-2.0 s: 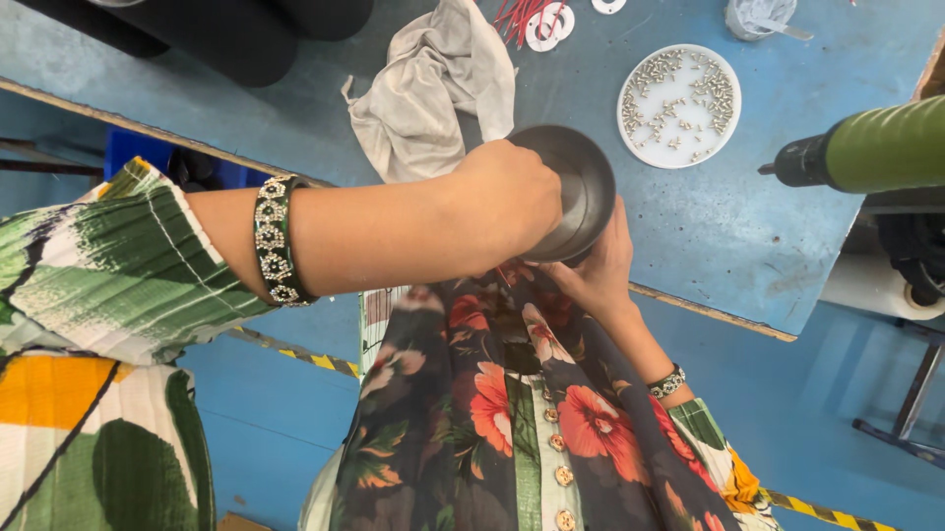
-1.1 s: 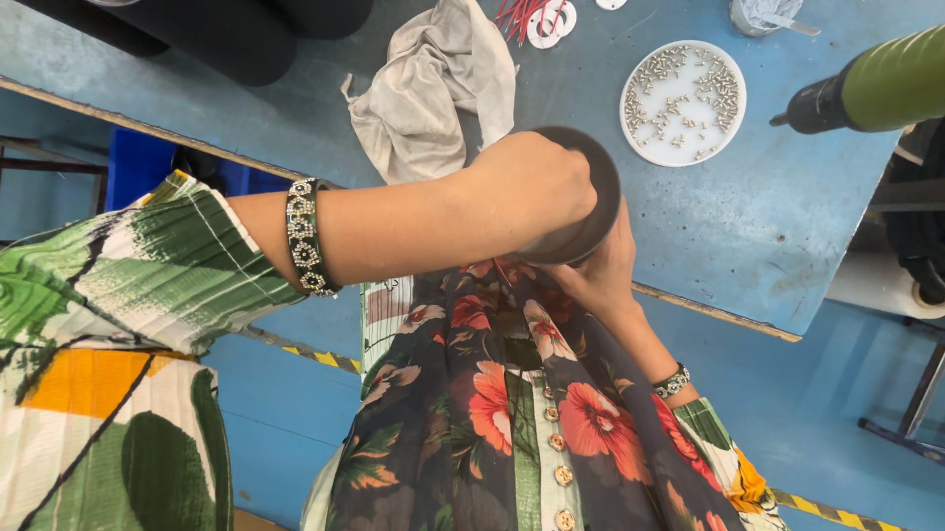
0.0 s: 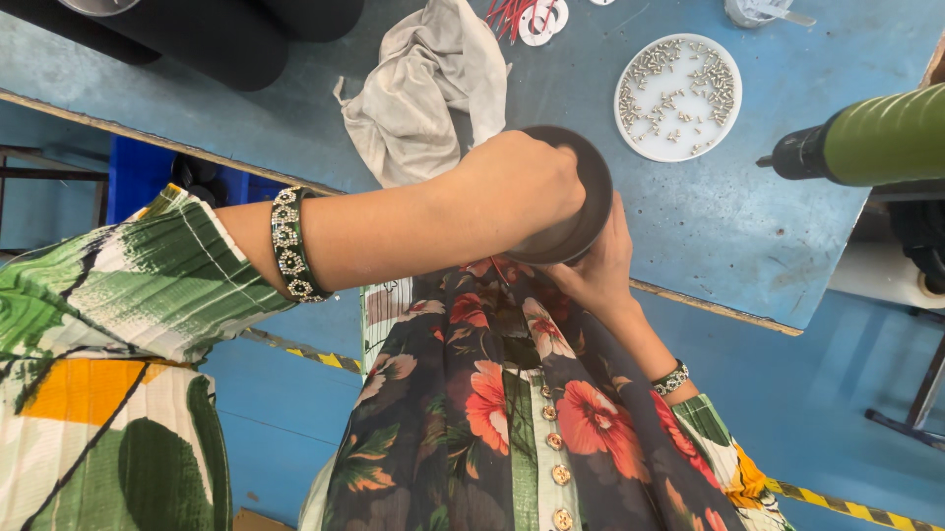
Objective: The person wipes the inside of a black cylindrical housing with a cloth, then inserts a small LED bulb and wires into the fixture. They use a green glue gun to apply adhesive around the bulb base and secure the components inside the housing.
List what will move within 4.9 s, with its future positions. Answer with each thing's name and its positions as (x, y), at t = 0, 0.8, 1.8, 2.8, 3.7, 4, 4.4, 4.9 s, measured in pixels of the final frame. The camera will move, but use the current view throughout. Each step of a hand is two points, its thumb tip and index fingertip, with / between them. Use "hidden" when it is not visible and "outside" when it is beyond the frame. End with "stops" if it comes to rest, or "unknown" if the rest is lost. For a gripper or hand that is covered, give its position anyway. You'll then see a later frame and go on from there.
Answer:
black cylindrical housing: (561, 196) (557, 200) (546, 204) (568, 213) (565, 197) (567, 201) (600, 169) (600, 169)
green electric screwdriver: (874, 142) (874, 142) (874, 142) (874, 142) (874, 142) (874, 142) (874, 142) outside
left hand: (528, 213)/(535, 195) (524, 237)/(527, 195) (541, 110)/(543, 80) (501, 296)/(490, 230) (512, 278)/(510, 214) (523, 288)/(518, 222) (609, 98)/(615, 72) (612, 105)/(622, 100)
right hand: (526, 248)/(574, 188) (526, 250)/(574, 187) (659, 217)/(685, 181) (554, 261)/(595, 191) (551, 253)/(589, 193) (553, 254)/(588, 194) (640, 241)/(640, 213) outside

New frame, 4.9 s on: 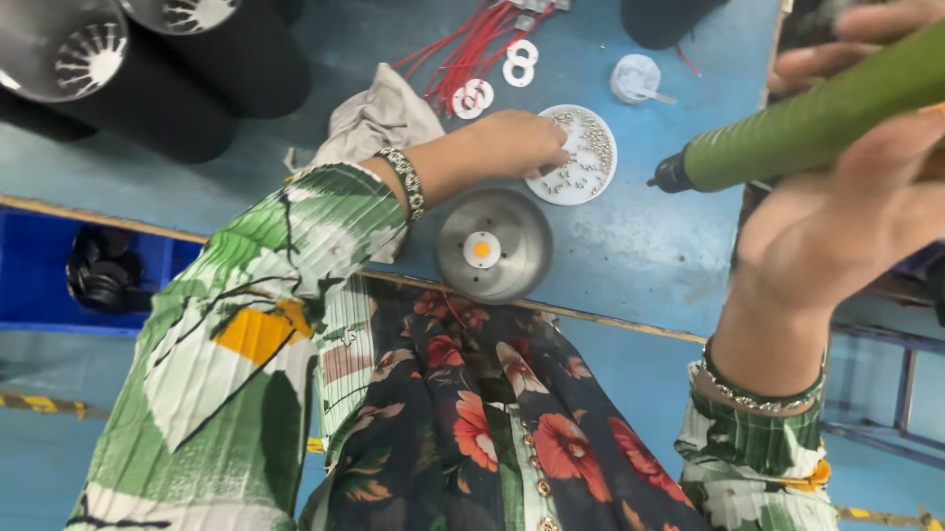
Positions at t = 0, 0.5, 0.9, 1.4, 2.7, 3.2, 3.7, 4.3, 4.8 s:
green electric screwdriver: (820, 124) (770, 162) (769, 114) (792, 69) (724, 31) (690, 47) (694, 59) (700, 85) (755, 124)
small silver screw: hidden hidden (529, 141) (549, 135) (514, 149) (514, 156) (521, 157) hidden hidden
left hand: (531, 175)/(539, 171) (535, 148)/(539, 146) (524, 129)/(531, 136) (537, 130)/(544, 123) (509, 153)/(508, 108) (513, 165)/(506, 100) (517, 164)/(519, 100) (513, 183)/(507, 114) (496, 176)/(502, 156)
right hand: (879, 166)/(926, 35) (887, 170)/(860, 63) (924, 115)/(853, 26) outside/(835, 8) (877, 66)/outside (859, 73)/(716, 5) (867, 90)/(719, 19) (882, 132)/(751, 48) (817, 169)/(765, 75)

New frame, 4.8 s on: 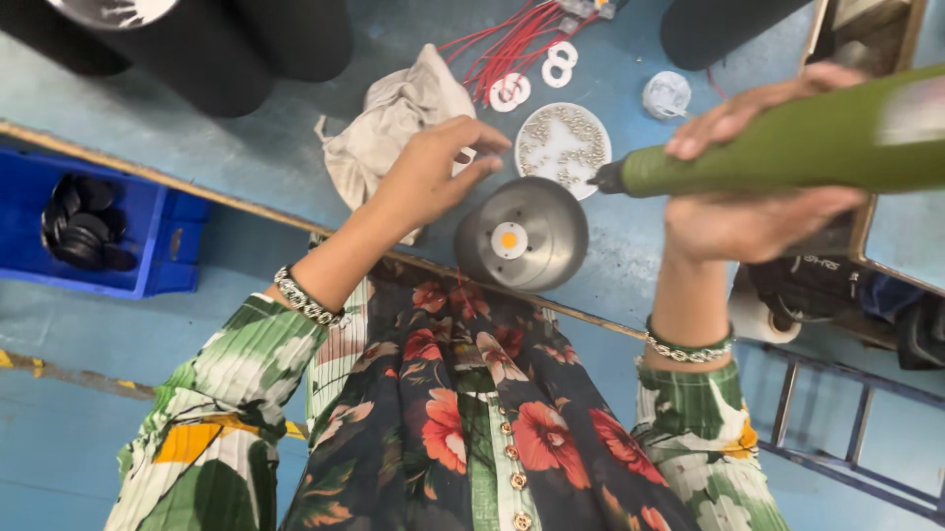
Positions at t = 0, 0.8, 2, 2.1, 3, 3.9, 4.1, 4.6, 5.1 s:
black cylindrical housing: (523, 235) (523, 235) (523, 235) (523, 235) (515, 237) (514, 241) (514, 241) (524, 249) (541, 248)
green electric screwdriver: (790, 148) (739, 156) (761, 247) (759, 247) (764, 276) (764, 293) (760, 297) (688, 326) (683, 321)
left hand: (499, 169)/(507, 148) (553, 178)/(559, 167) (507, 257)/(524, 254) (500, 266)/(514, 264) (488, 247)/(490, 242) (481, 283)/(487, 254) (429, 317)/(466, 258) (426, 282)/(448, 268) (440, 277)/(460, 263)
right hand: (850, 202)/(804, 90) (727, 201)/(713, 124) (792, 314)/(748, 214) (791, 315)/(748, 215) (797, 337)/(761, 241) (822, 361)/(761, 259) (812, 319)/(812, 287) (894, 447)/(688, 301) (842, 426)/(667, 286)

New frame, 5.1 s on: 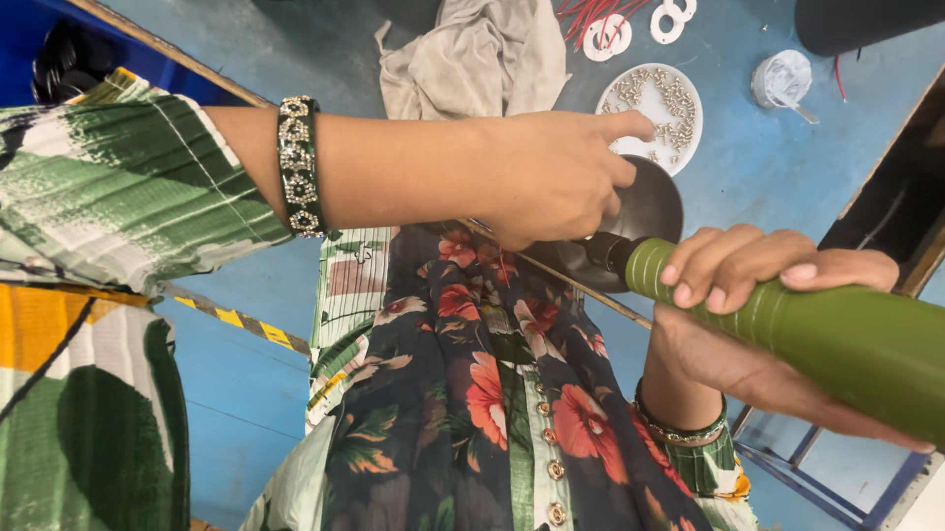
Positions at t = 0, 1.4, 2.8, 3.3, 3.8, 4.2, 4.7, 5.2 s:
black cylindrical housing: (620, 221) (607, 222) (608, 204) (608, 204) (590, 198) (586, 193) (602, 191) (603, 209)
green electric screwdriver: (797, 327) (859, 321) (869, 340) (848, 317) (851, 325) (857, 327) (872, 297) (816, 184)
left hand: (513, 227)/(537, 217) (539, 256)/(568, 237) (624, 67)/(636, 53) (576, 218)/(582, 209) (553, 189)/(558, 185) (560, 190)/(560, 184) (532, 287)/(565, 210) (536, 295)/(544, 227)
right hand: outside/(799, 288) outside/(930, 339) (909, 427)/(827, 307) (905, 414)/(840, 289) (924, 428)/(861, 300) (916, 424)/(856, 297) outside/(932, 280) outside/(788, 152)

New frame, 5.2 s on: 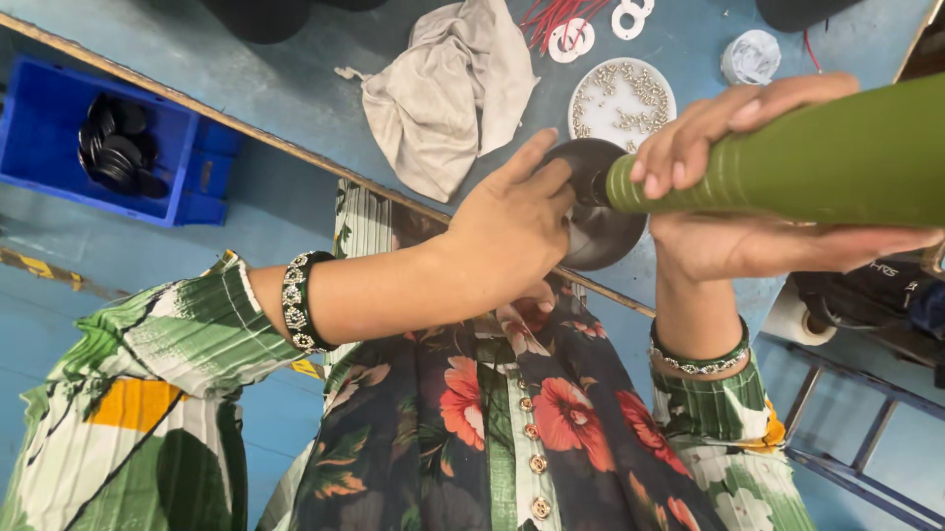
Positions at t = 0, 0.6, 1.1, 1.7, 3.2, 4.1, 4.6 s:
black cylindrical housing: (588, 205) (588, 204) (594, 207) (595, 207) (581, 219) (579, 213) (571, 214)
green electric screwdriver: (783, 162) (779, 169) (780, 163) (780, 163) (819, 249) (780, 201) (780, 144)
left hand: (531, 298)/(531, 229) (535, 243)/(534, 225) (545, 246)/(539, 238) (549, 244)/(545, 239) (518, 270)/(531, 220) (524, 256)/(529, 245) (537, 295)/(553, 154)
right hand: outside/(752, 133) (944, 278)/(755, 141) (939, 256)/(749, 128) (905, 247)/(720, 130) outside/(895, 240) (909, 311)/(748, 161) (875, 232)/(714, 121)

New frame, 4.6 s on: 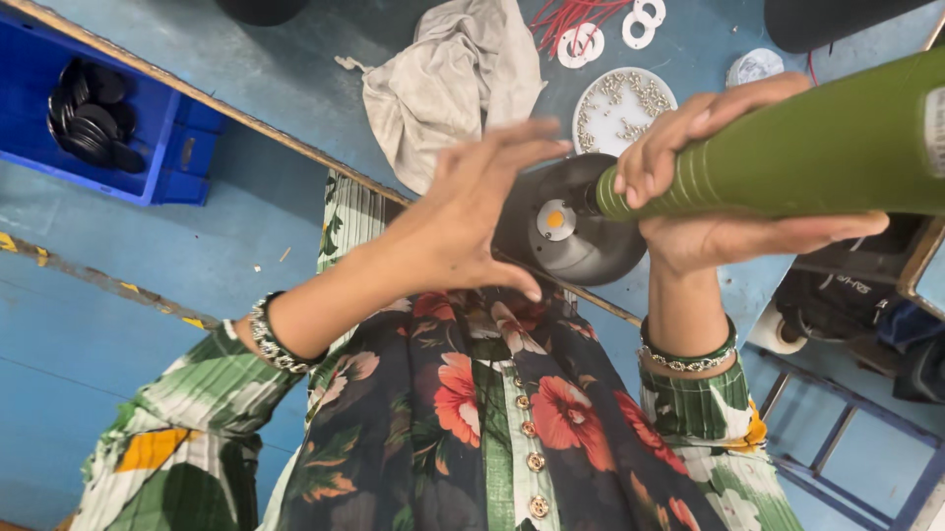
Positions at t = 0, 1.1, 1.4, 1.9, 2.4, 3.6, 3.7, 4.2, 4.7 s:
green electric screwdriver: (783, 156) (763, 266) (763, 252) (851, 221) (868, 141) stops
left hand: (539, 300)/(561, 159) (547, 285)/(559, 148) (546, 280)/(561, 146) (541, 279)/(555, 141) (557, 242)/(567, 184) (545, 200)/(545, 193) (551, 201)/(554, 191) (564, 227)/(568, 218) (555, 212)/(551, 208)
right hand: (878, 246)/(721, 132) (885, 380)/(727, 223) (866, 353)/(725, 207) outside (803, 278)/(904, 252) (514, 258)/(610, 198) (520, 261)/(624, 212) (538, 271)/(623, 220) (590, 288)/(684, 245)

